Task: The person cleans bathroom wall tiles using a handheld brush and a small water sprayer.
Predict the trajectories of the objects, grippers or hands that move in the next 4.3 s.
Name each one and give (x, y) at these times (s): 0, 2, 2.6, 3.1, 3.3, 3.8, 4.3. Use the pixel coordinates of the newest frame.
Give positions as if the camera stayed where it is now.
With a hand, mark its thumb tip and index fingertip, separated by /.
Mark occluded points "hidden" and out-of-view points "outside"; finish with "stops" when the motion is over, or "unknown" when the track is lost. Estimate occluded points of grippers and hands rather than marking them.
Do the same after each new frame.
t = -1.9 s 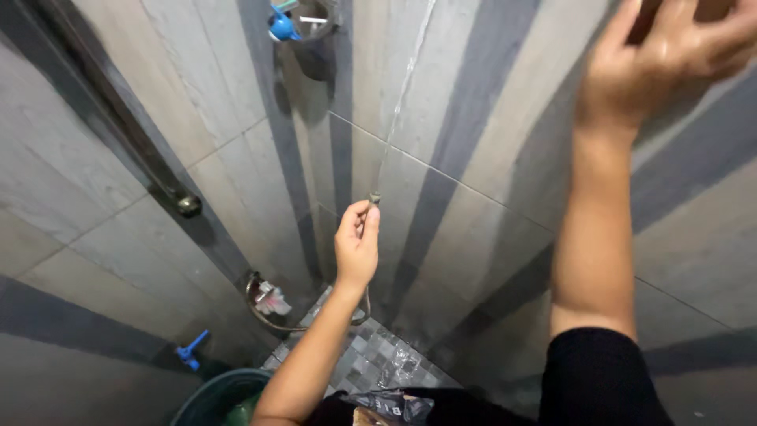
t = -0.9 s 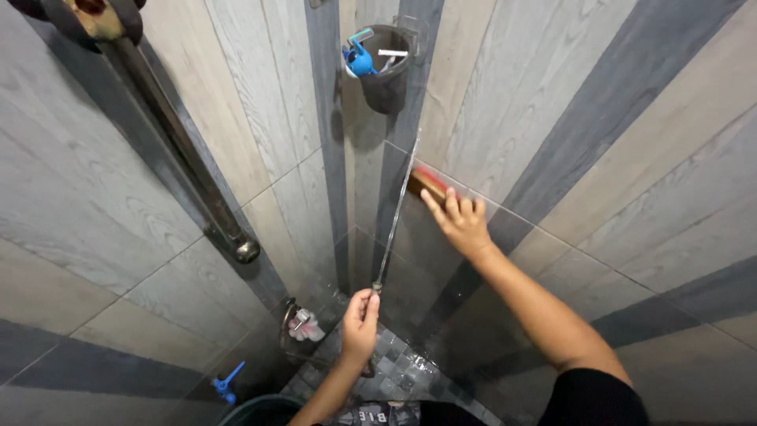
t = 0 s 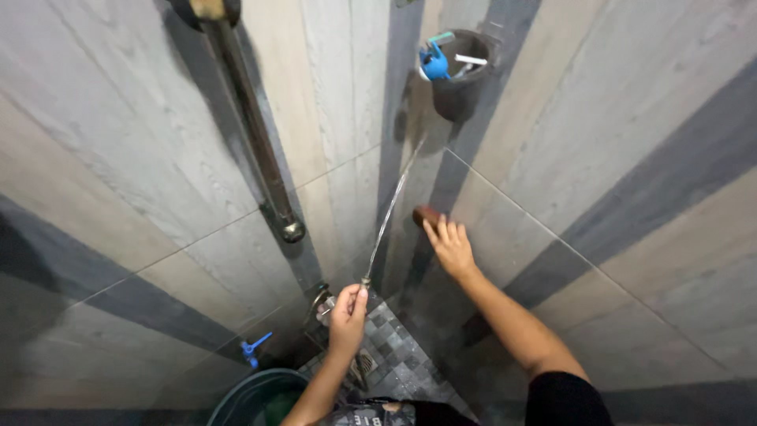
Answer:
wooden scrub brush with red bristles: (429, 219) hidden (394, 288) (409, 314) (414, 330) (437, 339) (446, 366)
water sprayer hose with metal nozzle: (364, 285) (334, 285) (342, 316) (344, 344) (337, 356) (278, 424) outside
left hand: (364, 293)/(367, 290) (339, 295)/(340, 285) (354, 321)/(352, 315) (349, 349)/(351, 348) (343, 358)/(345, 357) outside/(288, 421) outside

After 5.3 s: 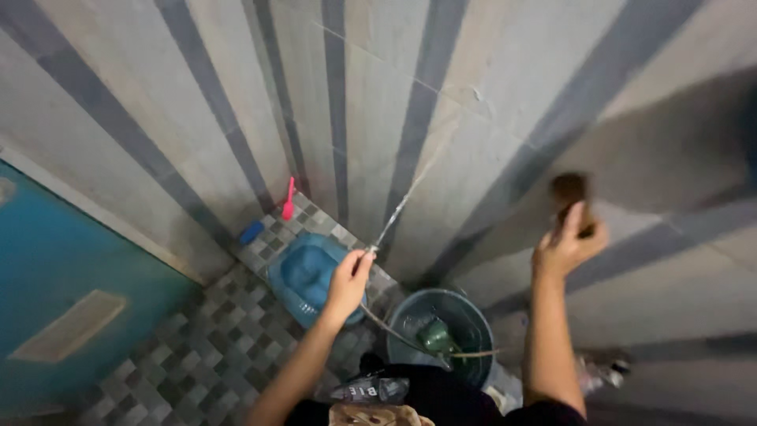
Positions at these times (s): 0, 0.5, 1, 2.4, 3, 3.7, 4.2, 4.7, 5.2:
wooden scrub brush with red bristles: (574, 204) (439, 99) (438, 122) (527, 113) (412, 175) outside (312, 63) (299, 60) (378, 83)
water sprayer hose with metal nozzle: (370, 252) (346, 208) (323, 174) (349, 182) (335, 185) (285, 152) (271, 156) (270, 163) (314, 181)
left hand: (369, 259)/(373, 259) (345, 212)/(348, 212) (320, 177)/(327, 181) (346, 184)/(352, 189) (331, 187)/(337, 194) (282, 155)/(291, 161) (268, 159)/(278, 164) (267, 166)/(275, 171) (310, 184)/(316, 192)
right hand: (555, 223)/(578, 208) (440, 122)/(433, 102) (439, 141)/(432, 122) (512, 137)/(513, 114) (416, 189)/(406, 175) (336, 17)/outside (320, 83)/(305, 64) (308, 76)/(295, 60) (383, 103)/(374, 82)

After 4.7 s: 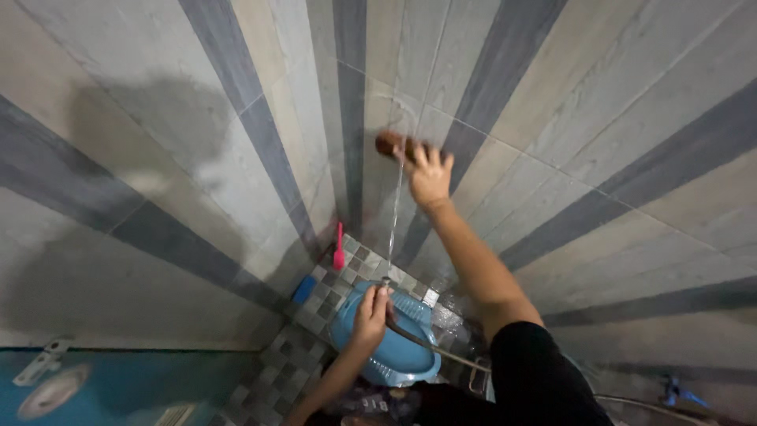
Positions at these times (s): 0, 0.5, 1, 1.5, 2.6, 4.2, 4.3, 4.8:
wooden scrub brush with red bristles: (402, 148) (532, 189) (529, 273) (438, 221) (729, 239) (576, 181) (609, 165) outside
water sprayer hose with metal nozzle: (386, 284) (440, 299) (449, 319) (410, 305) (477, 311) (508, 247) (512, 249) (443, 249)
left hand: (384, 290)/(392, 292) (437, 305)/(444, 312) (449, 319)/(453, 328) (407, 309)/(414, 317) (474, 315)/(480, 317) (503, 252)/(514, 252) (506, 255)/(515, 255) (441, 256)/(453, 255)
right hand: (415, 166)/(398, 149) (536, 211)/(530, 191) (531, 286)/(520, 271) (436, 235)/(424, 221) (673, 239)/(743, 252) (583, 207)/(572, 178) (617, 195)/(619, 165) outside

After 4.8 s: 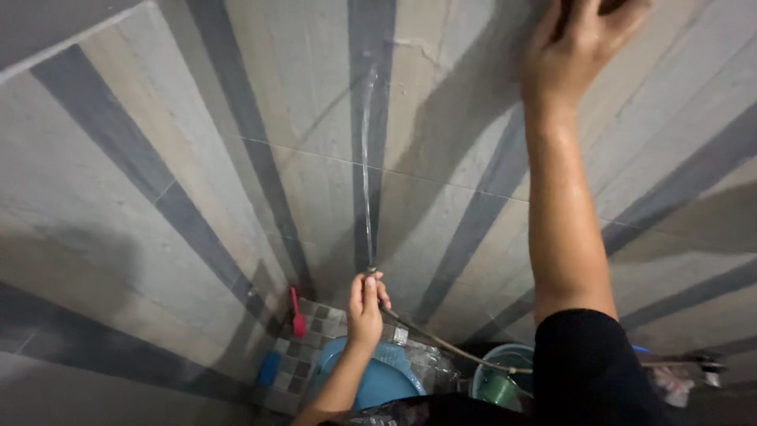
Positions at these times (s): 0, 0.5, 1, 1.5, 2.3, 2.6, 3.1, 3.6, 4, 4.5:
wooden scrub brush with red bristles: (591, 6) (415, 95) (315, 147) (377, 215) (459, 254) (477, 257) (466, 269) (469, 277) (478, 281) (494, 274)
water sprayer hose with metal nozzle: (371, 273) (348, 286) (345, 306) (380, 318) (423, 338) (427, 342) (422, 331) (442, 315) (467, 302) (465, 287)
left hand: (370, 280)/(382, 276) (347, 295)/(358, 291) (343, 314)/(353, 312) (379, 324)/(387, 325) (422, 343)/(425, 348) (426, 345)/(427, 350) (421, 336)/(424, 341) (439, 320)/(444, 322) (465, 307)/(468, 308) (465, 293)/(470, 289)
right hand: (559, 2)/outside (330, 13)/outside (337, 165)/(307, 144) (394, 229)/(371, 214) (472, 262)/(459, 255) (493, 266)/(472, 258) (469, 277)/(475, 265) (467, 287)/(478, 273) (475, 294)/(486, 276) (485, 289)/(511, 271)

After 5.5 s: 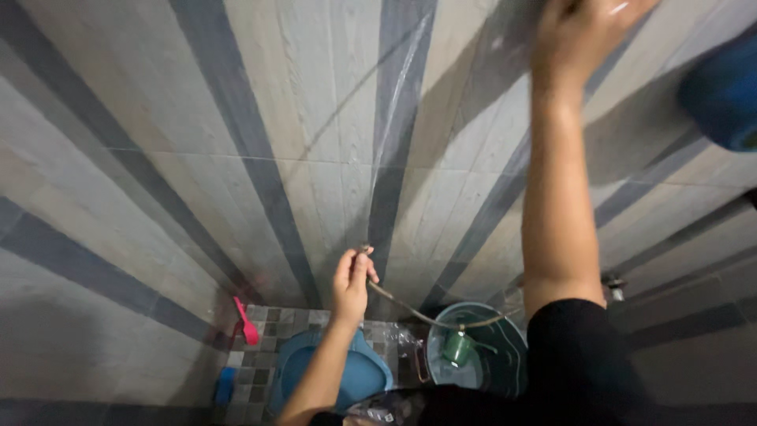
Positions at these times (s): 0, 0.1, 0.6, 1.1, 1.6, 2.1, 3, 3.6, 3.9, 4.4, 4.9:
wooden scrub brush with red bristles: (574, 6) outside (281, 167) (148, 235) outside outside outside (62, 300) (104, 265) (146, 239) (38, 140)
water sprayer hose with metal nozzle: (364, 251) (354, 254) (280, 318) (240, 370) (215, 378) (205, 367) (229, 372) (236, 372) (228, 373) (221, 369) (224, 345)
left hand: (362, 257)/(371, 251) (351, 260)/(361, 255) (283, 323)/(292, 313) (246, 371)/(249, 361) (225, 381)/(227, 372) (216, 375)/(222, 368) (233, 374)/(240, 368) (243, 373)/(251, 368) (237, 378)/(242, 374) (230, 373)/(235, 369) (230, 355)/(235, 349)
right hand: outside (506, 6)/outside (307, 181)/(278, 165) (160, 250)/(150, 219) outside outside outside (92, 302)/(53, 302) (102, 282)/(107, 249) (130, 228)/(130, 238) (17, 146)/(49, 120)

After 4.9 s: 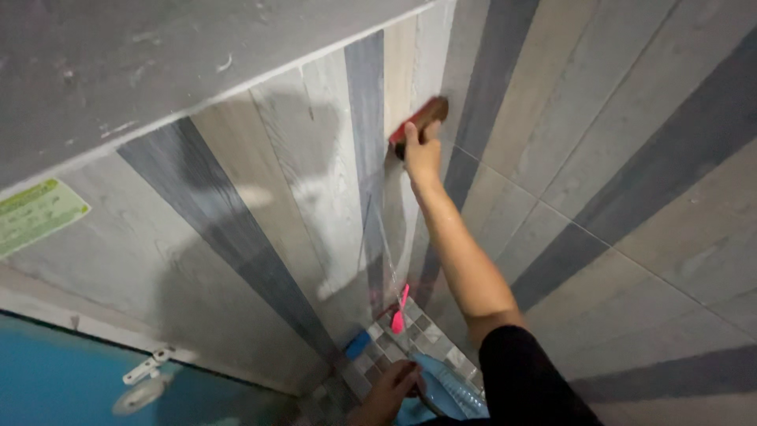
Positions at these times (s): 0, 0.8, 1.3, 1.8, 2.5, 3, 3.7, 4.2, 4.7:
wooden scrub brush with red bristles: (420, 125) (408, 244) (440, 284) (465, 316) (510, 334) (556, 360) (476, 328) (304, 295) (256, 337)
water sprayer hose with metal nozzle: (413, 361) (432, 389) outside outside outside outside (446, 423) (389, 423) (381, 425)
left hand: (414, 375)/(418, 372) (435, 401)/(439, 395) outside outside outside outside (450, 417)/outside (394, 420)/outside (386, 421)/outside
right hand: (408, 125)/(435, 112) (401, 260)/(409, 237) (450, 284)/(438, 280) (463, 312)/(458, 309) (510, 335)/(516, 319) (556, 361)/(560, 345) (469, 331)/(477, 309) (310, 316)/(309, 286) (273, 342)/(248, 353)

